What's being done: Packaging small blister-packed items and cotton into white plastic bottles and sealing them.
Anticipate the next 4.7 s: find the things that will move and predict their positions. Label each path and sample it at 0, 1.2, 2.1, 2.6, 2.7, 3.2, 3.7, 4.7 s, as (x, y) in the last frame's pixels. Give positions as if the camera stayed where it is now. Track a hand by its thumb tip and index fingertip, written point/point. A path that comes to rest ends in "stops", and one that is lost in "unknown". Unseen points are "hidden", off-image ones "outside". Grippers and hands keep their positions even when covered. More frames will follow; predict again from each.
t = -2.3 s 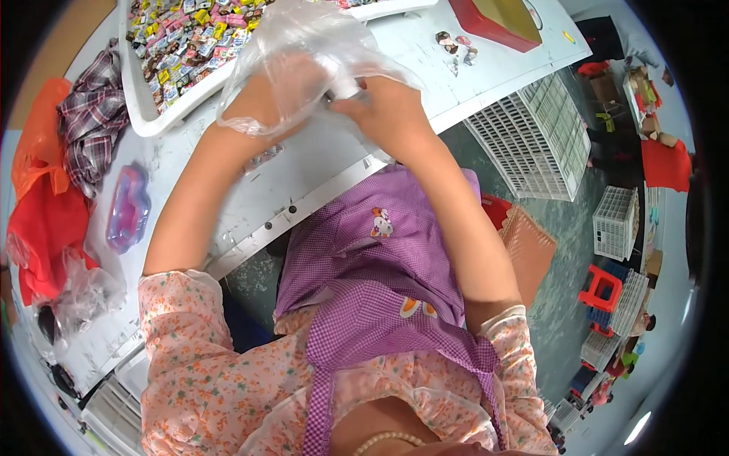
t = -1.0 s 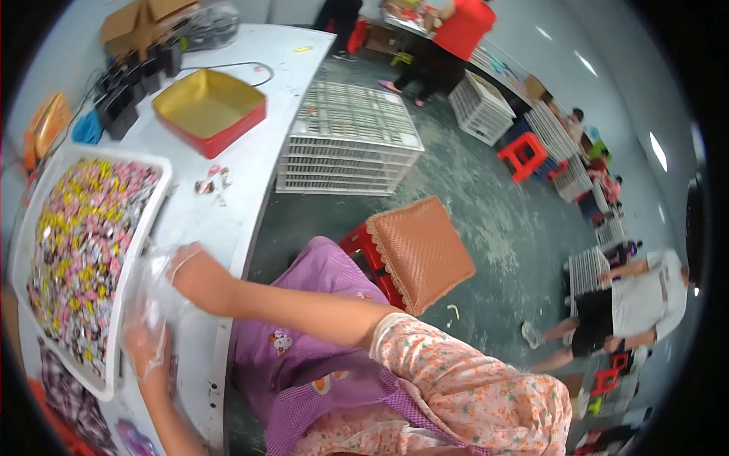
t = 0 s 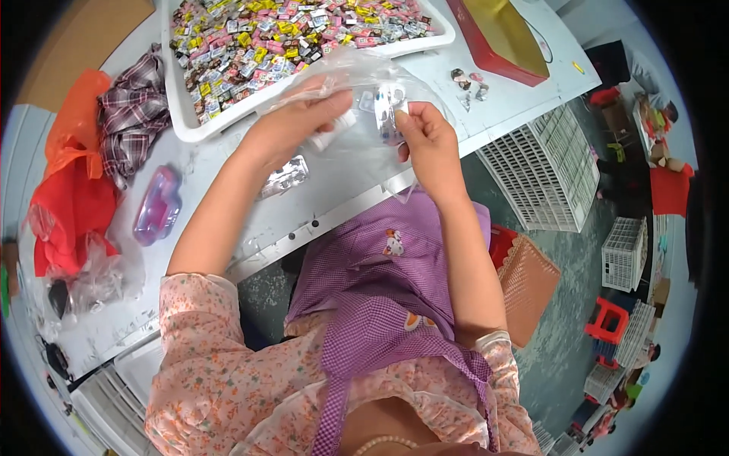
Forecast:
clear plastic bag: (353, 114) (374, 133) stops
silver blister pack: (391, 112) (367, 170) (341, 199) (327, 227) (327, 227) (343, 220) (366, 233) (363, 241)
left hand: (342, 100)/(336, 91) (350, 165)/(350, 156) (311, 187)/(317, 184) (331, 226)/(343, 191) (334, 226)/(341, 189) (346, 200)/(349, 182) (368, 231)/(375, 212) (365, 242)/(377, 229)
right hand: (393, 122)/(393, 117) (378, 178)/(370, 171) (368, 208)/(361, 198) (445, 194)/(452, 167) (551, 148)/(572, 135) (613, 173)/(633, 172) (384, 230)/(382, 219) (377, 247)/(371, 248)

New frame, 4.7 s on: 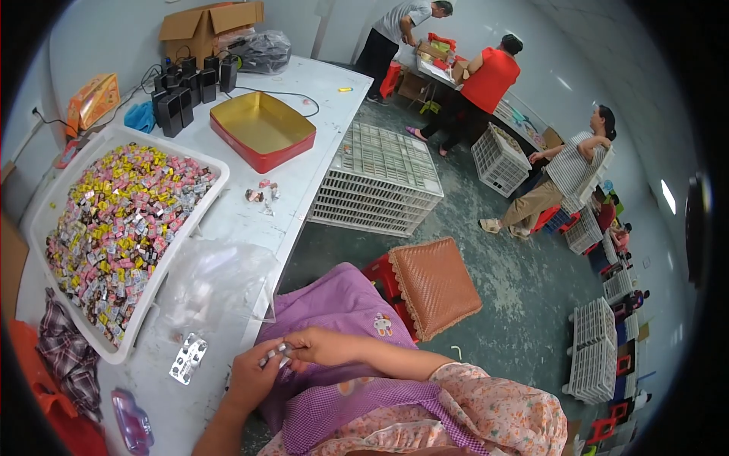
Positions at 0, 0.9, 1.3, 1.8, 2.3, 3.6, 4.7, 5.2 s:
left hand: (278, 358)/(278, 343) (281, 364)/(278, 357) stops
right hand: (288, 354)/(287, 358) (297, 366)/(290, 370) (296, 367)/(289, 370) (293, 370)/(288, 372) (291, 368)/(285, 371) (293, 371)/(283, 375) (288, 368)/(285, 371) (288, 366)/(282, 370)

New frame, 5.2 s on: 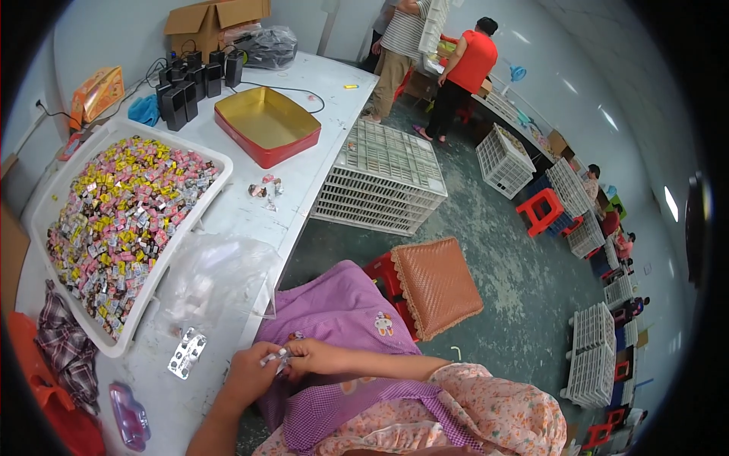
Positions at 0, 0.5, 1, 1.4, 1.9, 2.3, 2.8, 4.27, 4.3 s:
silver blister pack: (277, 359) (277, 355) (275, 351) (277, 353) (276, 349) (276, 350) (266, 334) (184, 299) (185, 298)
left hand: (276, 360)/(275, 352) (276, 357)/(274, 349) (275, 356)/(272, 346) (278, 355)/(274, 344) (277, 353)/(275, 341) (278, 352)/(275, 340) (264, 341)/(262, 319) (195, 331)/(173, 279) (194, 335)/(174, 282)
right hand: (287, 363)/(281, 366) (287, 357)/(278, 358) (288, 353)/(284, 354) (289, 351)/(283, 351) (287, 347)/(282, 348) (291, 342)/(286, 344) (296, 326)/(288, 333) (235, 294)/(217, 287) (232, 295)/(213, 287)

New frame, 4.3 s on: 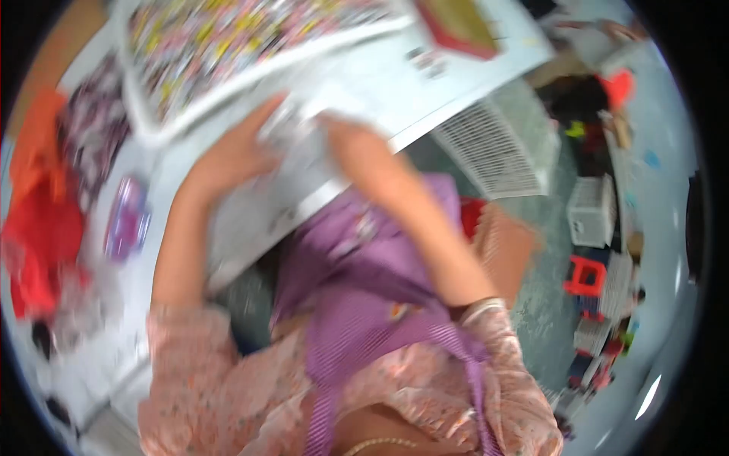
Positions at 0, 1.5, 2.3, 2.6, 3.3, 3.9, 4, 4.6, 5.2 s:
clear plastic bag: (319, 120) (333, 101) stops
white plastic pill bottle: hidden (358, 155) (327, 166) (310, 145) (309, 145) (309, 149) (312, 149) (302, 149) (305, 139)
white bottle cap: hidden (388, 157) (363, 147) (342, 124) (342, 127) (342, 133) (342, 133) (331, 133) (338, 121)
left hand: (268, 165)/(277, 99) (319, 150)/(323, 117) (327, 188)/(326, 147) (313, 169)/(312, 137) (313, 170)/(311, 130) (310, 175)/(309, 134) (312, 176)/(312, 133) (304, 173)/(304, 133) (307, 173)/(304, 129)
right hand: (336, 146)/(317, 127) (359, 157)/(363, 150) (337, 141)/(349, 134) (329, 131)/(338, 114) (329, 136)/(333, 120) (321, 152)/(325, 119) (321, 147)/(325, 119) (322, 153)/(321, 111) (316, 147)/(329, 111)

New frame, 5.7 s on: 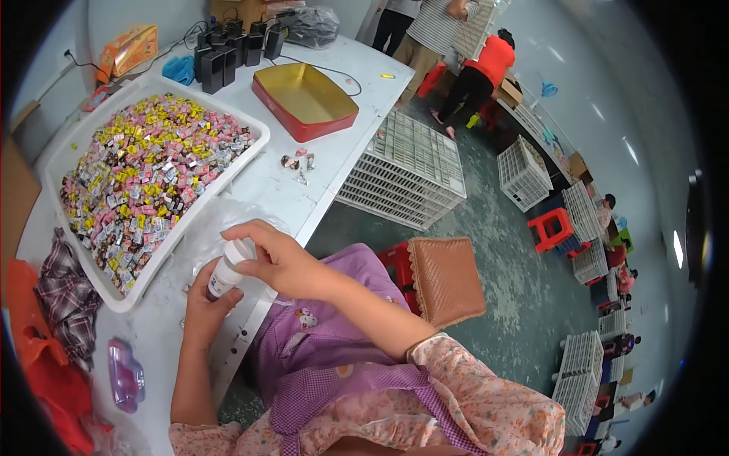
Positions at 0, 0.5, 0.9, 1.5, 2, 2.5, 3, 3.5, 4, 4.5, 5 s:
white plastic pill bottle: (226, 275) (209, 255) (216, 263) (230, 274) (232, 286) (238, 293) (240, 296) (248, 296) (244, 293) (230, 284) (196, 268)
white bottle cap: (238, 251) (274, 242) (262, 238) stops
left hand: (239, 294)/(223, 261) (222, 275)/(208, 249) (232, 282)/(213, 250) (233, 293)/(220, 256) (231, 302)/(225, 268) (233, 313)/(231, 277) (235, 316)/(233, 280) (247, 316)/(243, 279) (246, 315)/(240, 278) (232, 303)/(223, 265) (203, 283)/(190, 253)
right hand: (241, 270)/(225, 236) (275, 254)/(274, 226) (266, 248)/(261, 226) (252, 252)/(239, 260) (242, 278)/(235, 277) (239, 293)/(234, 288) (244, 296)/(238, 292) (249, 291)/(242, 290) (250, 292)/(239, 292) (248, 278)/(236, 281) (261, 256)/(245, 254)

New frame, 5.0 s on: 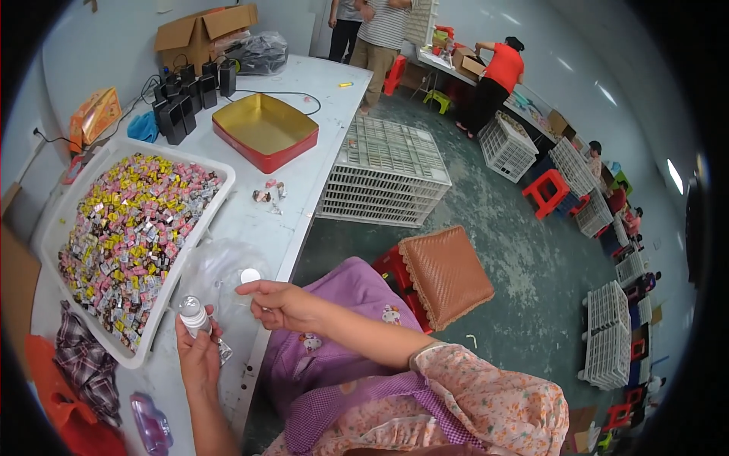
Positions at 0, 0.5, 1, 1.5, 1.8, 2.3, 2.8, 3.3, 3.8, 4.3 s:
right hand: (251, 294)/(237, 295) (277, 266)/(262, 266) (381, 177)/(386, 155) (450, 135)/(464, 115) (443, 132)/(456, 112) (457, 252)/(455, 237) (587, 347)/(594, 347) (579, 344)/(585, 343) (567, 306)/(579, 297) (373, 46)/(369, 18)

